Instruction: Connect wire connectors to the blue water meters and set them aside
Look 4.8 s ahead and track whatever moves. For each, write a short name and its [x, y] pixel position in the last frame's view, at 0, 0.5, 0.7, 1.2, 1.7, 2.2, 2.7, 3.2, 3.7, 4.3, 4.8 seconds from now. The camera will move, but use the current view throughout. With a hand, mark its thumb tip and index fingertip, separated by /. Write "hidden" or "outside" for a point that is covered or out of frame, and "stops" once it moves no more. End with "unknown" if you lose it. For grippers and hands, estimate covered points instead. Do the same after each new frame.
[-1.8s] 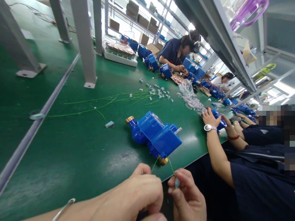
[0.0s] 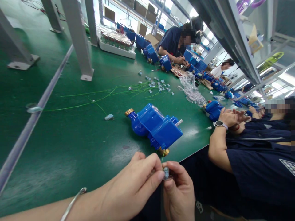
small connector with green wire: [166, 174] [164, 172] [164, 171] [161, 170] [160, 167] [166, 167] [158, 179] [157, 176] [158, 174] [160, 168] [160, 163]
left hand: [161, 171]/[157, 181] [167, 173]/[165, 176] [165, 171]/[164, 174] [164, 169]/[162, 186] [162, 166]/[160, 180] [162, 165]/[168, 164] [164, 168]/[147, 194] [160, 166]/[153, 183] [160, 162]/[154, 180] [162, 157]/[155, 172] [163, 153]/[156, 169]
right hand: [167, 183]/[171, 166] [164, 180]/[168, 172] [165, 182]/[162, 173] [165, 174]/[158, 179] [162, 175]/[158, 169] [172, 166]/[166, 182] [159, 188]/[151, 188] [159, 180]/[152, 177] [158, 179]/[155, 172] [164, 164]/[158, 177] [163, 161]/[156, 167]

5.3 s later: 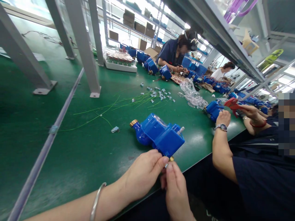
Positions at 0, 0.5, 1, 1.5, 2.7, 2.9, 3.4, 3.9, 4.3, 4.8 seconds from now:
blue water meter: [158, 136] [158, 136] [158, 136] [158, 136] [75, 140] [50, 163] [37, 157] [37, 157] [101, 145] [107, 138]
small connector with green wire: [115, 130] [115, 130] [115, 130] [115, 130] [3, 80] hidden [106, 136] [165, 166] [151, 204] hidden
left hand: [167, 157]/[163, 172] [167, 155]/[165, 169] [169, 152]/[161, 168] [165, 151]/[158, 171] unknown
right hand: [167, 167]/[163, 174] [167, 163]/[164, 172] [167, 167]/[166, 161] [170, 163]/[169, 165] [84, 158]/[65, 141] [103, 162]/[113, 138] [145, 175]/[143, 157] [185, 192]/[179, 188] [171, 177]/[167, 163] [144, 165]/[135, 158]

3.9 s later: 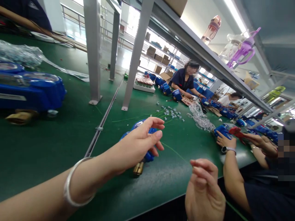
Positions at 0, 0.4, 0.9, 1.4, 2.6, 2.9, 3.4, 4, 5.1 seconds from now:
small connector with green wire: [187, 161] [175, 190] hidden hidden [150, 166] [158, 165] [166, 168] [160, 176] [154, 180]
left hand: [165, 131]/[166, 127] [152, 146]/[151, 131] [143, 136]/[146, 123] [149, 164]/[149, 175] [152, 168]/[149, 181] [143, 207]/[141, 214] [144, 185]/[142, 191] [145, 177]/[146, 183] [145, 180]/[145, 188]
right hand: [200, 180]/[197, 174] [189, 174]/[186, 163] [172, 159]/[167, 153] [155, 150]/[156, 151] [154, 158]/[149, 156] [162, 170]/[159, 162] [166, 174]/[168, 162] [162, 191]/[165, 173] [147, 201]/[157, 180]

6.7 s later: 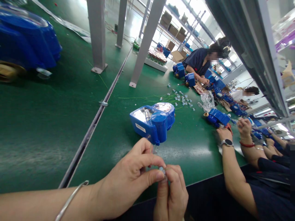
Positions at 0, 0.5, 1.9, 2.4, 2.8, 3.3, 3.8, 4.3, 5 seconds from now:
small connector with green wire: [162, 171] [161, 172] [158, 166] [159, 162] [156, 167] [159, 165] [158, 163] [159, 161] hidden
left hand: [162, 172]/[166, 176] [161, 172]/[158, 182] [159, 164]/[157, 182] [159, 163]/[157, 180] [158, 158]/[143, 178] [158, 161]/[151, 179] [159, 159]/[152, 176] [159, 154]/[152, 171] [161, 151]/[154, 167]
right hand: [164, 182]/[158, 177] [162, 182]/[158, 177] [162, 169]/[157, 184] [161, 165]/[155, 174] [160, 173]/[155, 179] [158, 169]/[156, 182] [159, 172]/[154, 171] [159, 168]/[155, 164] [158, 158]/[156, 168]

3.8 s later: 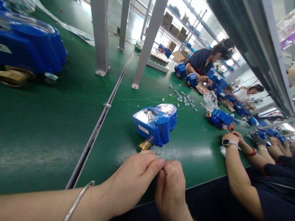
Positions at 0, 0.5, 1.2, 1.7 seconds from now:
left hand: [163, 160]/[156, 177] [163, 156]/[156, 172] [164, 152]/[158, 168] [166, 148]/[159, 165]
right hand: [162, 174]/[157, 172] [163, 169]/[159, 166] [162, 159]/[160, 169] [163, 159]/[159, 164]

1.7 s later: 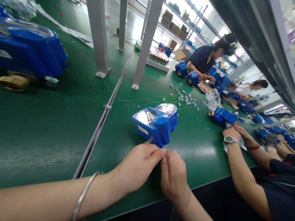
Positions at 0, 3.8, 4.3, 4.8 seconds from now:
blue water meter: [155, 124] [13, 55] [39, 59] [65, 63]
small connector with green wire: [108, 107] hidden [180, 123] [190, 142]
left hand: [166, 149]/[159, 166] [52, 90]/[45, 66] unknown
right hand: [164, 160]/[160, 165] [99, 111]/[102, 108] [180, 120]/[177, 115] [192, 146]/[189, 137]

